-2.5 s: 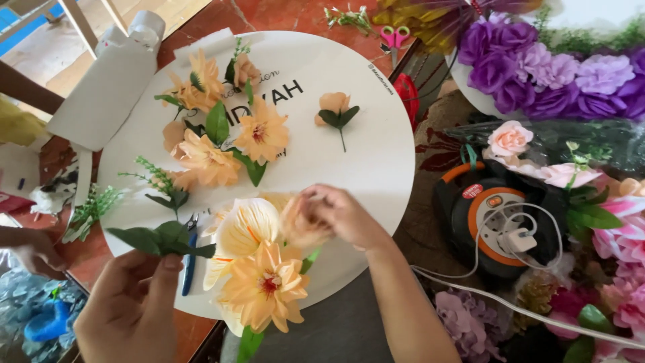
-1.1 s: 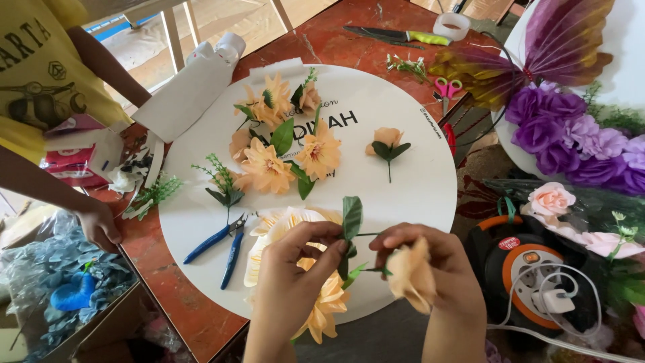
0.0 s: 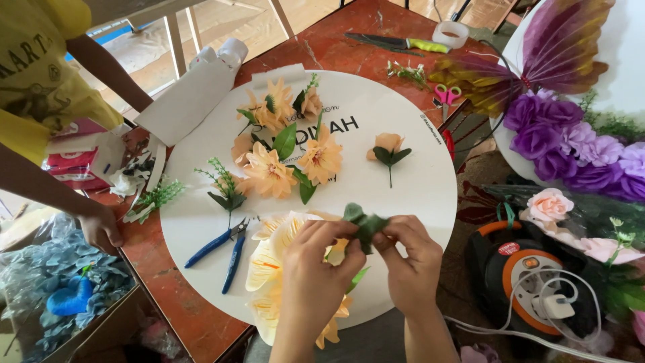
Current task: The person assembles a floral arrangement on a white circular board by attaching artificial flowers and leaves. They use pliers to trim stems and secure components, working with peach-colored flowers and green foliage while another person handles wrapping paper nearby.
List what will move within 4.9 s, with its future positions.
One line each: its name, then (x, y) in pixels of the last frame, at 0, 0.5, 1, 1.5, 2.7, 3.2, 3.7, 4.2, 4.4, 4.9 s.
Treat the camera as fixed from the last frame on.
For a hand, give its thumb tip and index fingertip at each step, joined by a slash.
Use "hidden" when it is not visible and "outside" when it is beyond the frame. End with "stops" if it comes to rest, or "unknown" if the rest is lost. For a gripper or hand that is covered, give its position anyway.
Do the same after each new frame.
peach artificial rose: hidden hidden (355, 230) (355, 230) (407, 242) (404, 243) (403, 241) (396, 237) (397, 253) (406, 262)
dark green leaf sprig: (365, 226) (380, 227) (240, 207) (252, 206) (347, 209) (355, 210) (359, 210) (372, 207) (373, 221) (385, 243)
short green stem piece: hidden hidden (411, 215) hidden (386, 201) stops
left hand: (353, 243)/(357, 236) (365, 239)/(366, 227) (232, 219)/(220, 212) (249, 226)/(235, 211) (326, 211)/(354, 222) (338, 215)/(359, 236) (342, 217)/(360, 206) (356, 220)/(359, 209) (363, 229)/(358, 208) (374, 244)/(371, 238)
right hand: (377, 234)/(377, 239) (380, 237)/(364, 229) (420, 217)/(410, 219) (366, 223)/(364, 196) (412, 225)/(391, 222) (384, 235)/(389, 219) (384, 230)/(389, 217) (379, 234)/(385, 215) (383, 250)/(379, 226) (421, 230)/(386, 229)

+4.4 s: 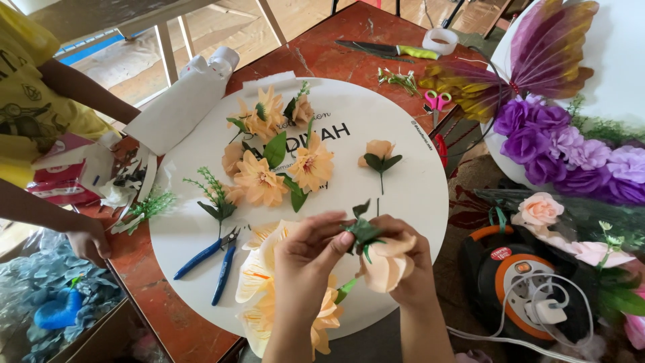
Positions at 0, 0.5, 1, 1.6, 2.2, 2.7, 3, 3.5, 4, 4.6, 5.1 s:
peach artificial rose: (386, 262) (397, 270) (394, 280) (405, 244) (385, 270) (414, 281) (404, 280) (389, 285) (408, 303) (395, 288) (404, 277)
dark green leaf sprig: (362, 230) (373, 253) (372, 261) (368, 241) (340, 249) (310, 239) (321, 269) (325, 280) (309, 260) (346, 255) (331, 231)
left hand: (352, 238)/(347, 217) (362, 253)/(360, 247) (362, 261)/(359, 257) (359, 252)/(354, 250) (333, 249)/(345, 229) (306, 240)/(322, 217) (308, 254)/(323, 237) (356, 247)/(357, 246) (281, 218)/(313, 223) (303, 227)/(309, 231) (315, 234)/(317, 233)
right hand: (372, 259)/(368, 234) (410, 237)/(376, 237) (402, 248)/(374, 243) (386, 231)/(368, 224) (358, 262)/(365, 240) (415, 260)/(395, 244) (393, 262)/(387, 245) (374, 267)/(371, 250) (393, 281)/(374, 281) (368, 286)/(365, 259) (391, 262)/(374, 246)

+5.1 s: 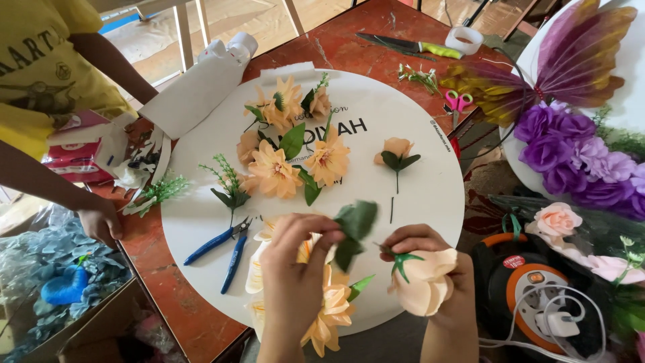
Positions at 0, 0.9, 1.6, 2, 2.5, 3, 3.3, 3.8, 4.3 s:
peach artificial rose: (423, 281) hidden (370, 231) stops
dark green leaf sprig: (353, 230) (375, 242) (409, 223) (421, 214) (461, 234) (482, 239) (482, 238) (476, 237) (443, 226)
blue-handled cutting pliers: (226, 248) (226, 248) (226, 248) (221, 239) (375, 256) (446, 283) (445, 277) (440, 274) (414, 263)
left hand: (337, 231)/(338, 231) (361, 242)/(362, 240) (240, 268)/(221, 264) (217, 244)/(212, 251) (372, 296)/(366, 248) (453, 317)/(434, 246) (444, 313)/(434, 243) (429, 316)/(427, 246) (398, 295)/(404, 251)
right hand: (411, 265)/(395, 248) (359, 253)/(366, 228) (408, 230)/(417, 217) (418, 230)/(442, 205) (458, 244)/(520, 228) (483, 253)/(559, 251) (482, 253)/(552, 250) (476, 249)/(542, 247) (440, 236)/(492, 219)

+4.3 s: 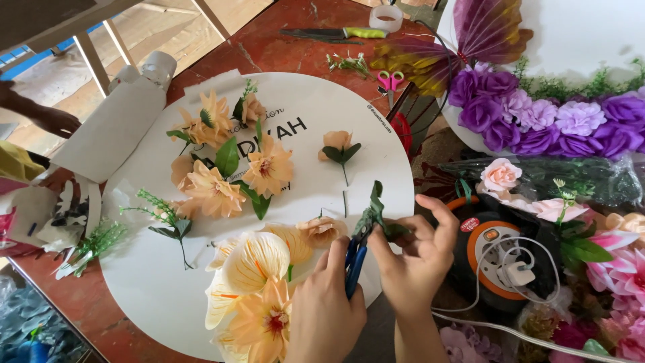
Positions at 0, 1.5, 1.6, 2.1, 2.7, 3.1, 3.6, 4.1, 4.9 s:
peach artificial rose: (322, 231) (322, 231) (322, 231) (322, 231) (354, 253) (358, 262) (355, 267) (351, 270) (353, 258)
dark green leaf sprig: (376, 217) (344, 211) (339, 216) (282, 247) (263, 239) (297, 253) (300, 252) (305, 252) (307, 254)
blue-handled cutting pliers: (355, 260) (146, 313) stops
left hand: (352, 292)/(350, 247) (186, 284)/(157, 270) (202, 275)/(186, 249) (269, 258)/(277, 250) (255, 257)/(263, 239) (283, 260)/(294, 248) (291, 258)/(297, 248) (290, 262)/(299, 247) (289, 270)/(305, 255)
right hand: (376, 227)/(418, 200) (348, 222)/(368, 190) (341, 233)/(362, 201) (313, 275)/(327, 213) (345, 246)/(337, 234) (340, 260)/(342, 244) (336, 268)/(343, 246) (331, 273)/(334, 245) (332, 256)/(331, 240)

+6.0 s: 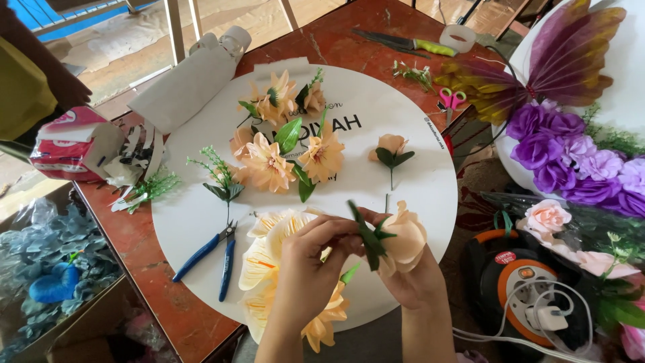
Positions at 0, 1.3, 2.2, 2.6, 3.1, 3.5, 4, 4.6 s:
peach artificial rose: (401, 240) (396, 261) (415, 270) (409, 270) (414, 262) (414, 263) (414, 262) (422, 269)
dark green leaf sprig: (368, 236) (375, 220) (334, 211) (373, 220) (371, 218) (368, 214) (391, 238) (403, 247)
left hand: (351, 243)/(361, 236) (359, 232)/(365, 226) (324, 221)/(316, 229) (361, 237)/(360, 223) (362, 238)/(360, 224) (359, 235)/(359, 223) (377, 247)/(379, 243) (382, 253)/(393, 251)
right hand: (403, 220)/(367, 214) (387, 244)/(382, 229) (419, 249)/(399, 240) (398, 252)/(393, 240) (411, 258)/(405, 240) (412, 259)/(404, 242) (412, 262)/(419, 234) (408, 261)/(420, 235)

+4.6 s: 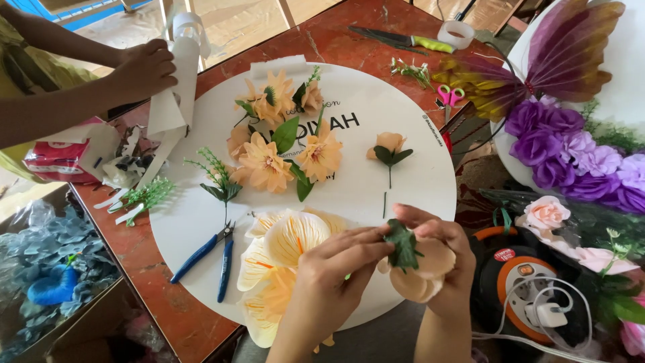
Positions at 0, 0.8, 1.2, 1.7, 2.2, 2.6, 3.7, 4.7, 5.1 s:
peach artificial rose: (421, 268) (424, 272) (379, 279) (354, 247) (340, 258) (338, 259) (357, 252) (340, 262) (344, 261)
dark green leaf sprig: (401, 246) (404, 248) (353, 282) (335, 259) (348, 287) (345, 283) (338, 273) (345, 284) (348, 289)
left hand: (380, 253)/(391, 251) (381, 257)/(393, 248) (284, 240)/(290, 229) (284, 236)/(291, 230) (280, 234)/(288, 227) (287, 233)/(293, 229) (278, 233)/(285, 229) stops
right hand: (407, 261)/(419, 233) (403, 287)/(401, 236) (385, 279)/(358, 270) (345, 250)/(343, 239) (349, 257)/(342, 264) (346, 265)/(358, 262) (357, 247)/(352, 227) (339, 262)/(341, 261) (339, 258)/(335, 249)

